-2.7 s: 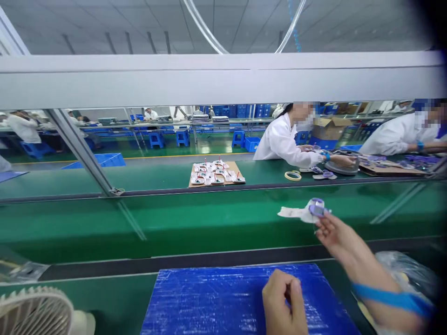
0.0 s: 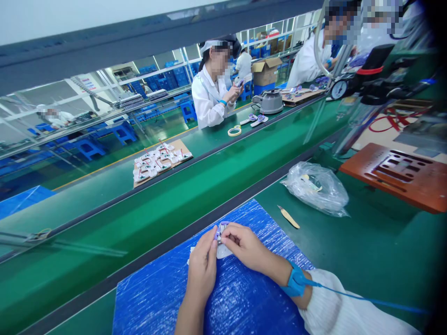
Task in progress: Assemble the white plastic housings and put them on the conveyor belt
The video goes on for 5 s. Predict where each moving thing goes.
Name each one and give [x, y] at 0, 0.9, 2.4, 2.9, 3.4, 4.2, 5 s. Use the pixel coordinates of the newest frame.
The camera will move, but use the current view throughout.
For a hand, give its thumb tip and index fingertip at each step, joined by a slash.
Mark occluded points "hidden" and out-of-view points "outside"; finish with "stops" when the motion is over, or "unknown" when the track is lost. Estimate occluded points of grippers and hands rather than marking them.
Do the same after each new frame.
white and purple plastic housing: [221, 241] [177, 195] [84, 240] stops
white and purple plastic housing: hidden [268, 139] [268, 139] [268, 139] [259, 142] [229, 198] [227, 239]
left hand: [216, 242]/[218, 228] [172, 180]/[166, 176] [221, 220]/[223, 213] [221, 219]/[223, 212] [216, 219]/[220, 212] [208, 216]/[210, 207] [216, 217]/[217, 217]
right hand: [223, 238]/[223, 246] [227, 220]/[224, 223] [252, 148]/[252, 149] unknown

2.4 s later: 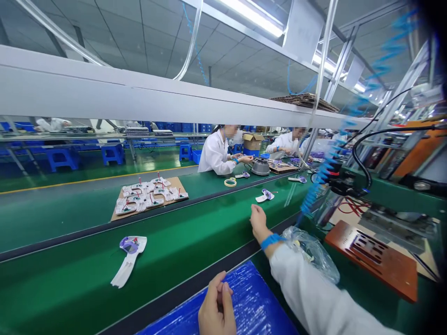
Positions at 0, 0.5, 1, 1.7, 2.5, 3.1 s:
white and purple plastic housing: [265, 196] [265, 196] [254, 198] [235, 254] [229, 313] [231, 322]
left hand: [225, 282]/[223, 273] [221, 281]/[222, 272] [218, 279]/[219, 271] [216, 274]/[214, 262] [220, 277]/[216, 277] [221, 279]/[213, 268]

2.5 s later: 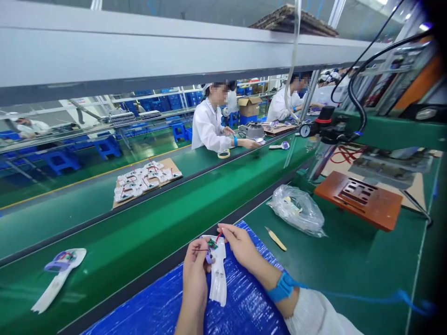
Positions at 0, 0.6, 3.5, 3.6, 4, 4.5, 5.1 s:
white and purple plastic housing: [217, 266] [216, 272] [130, 226] stops
white and purple plastic housing: [280, 146] [280, 146] hidden [245, 173] [235, 180] [213, 262] [214, 265]
left hand: [207, 240]/[208, 241] [209, 242]/[205, 233] [195, 240]/[201, 235] [194, 240]/[201, 235] [185, 243]/[192, 235] [207, 272]/[214, 249] [208, 259]/[212, 252]
right hand: [223, 228]/[218, 226] [215, 247]/[214, 254] unknown

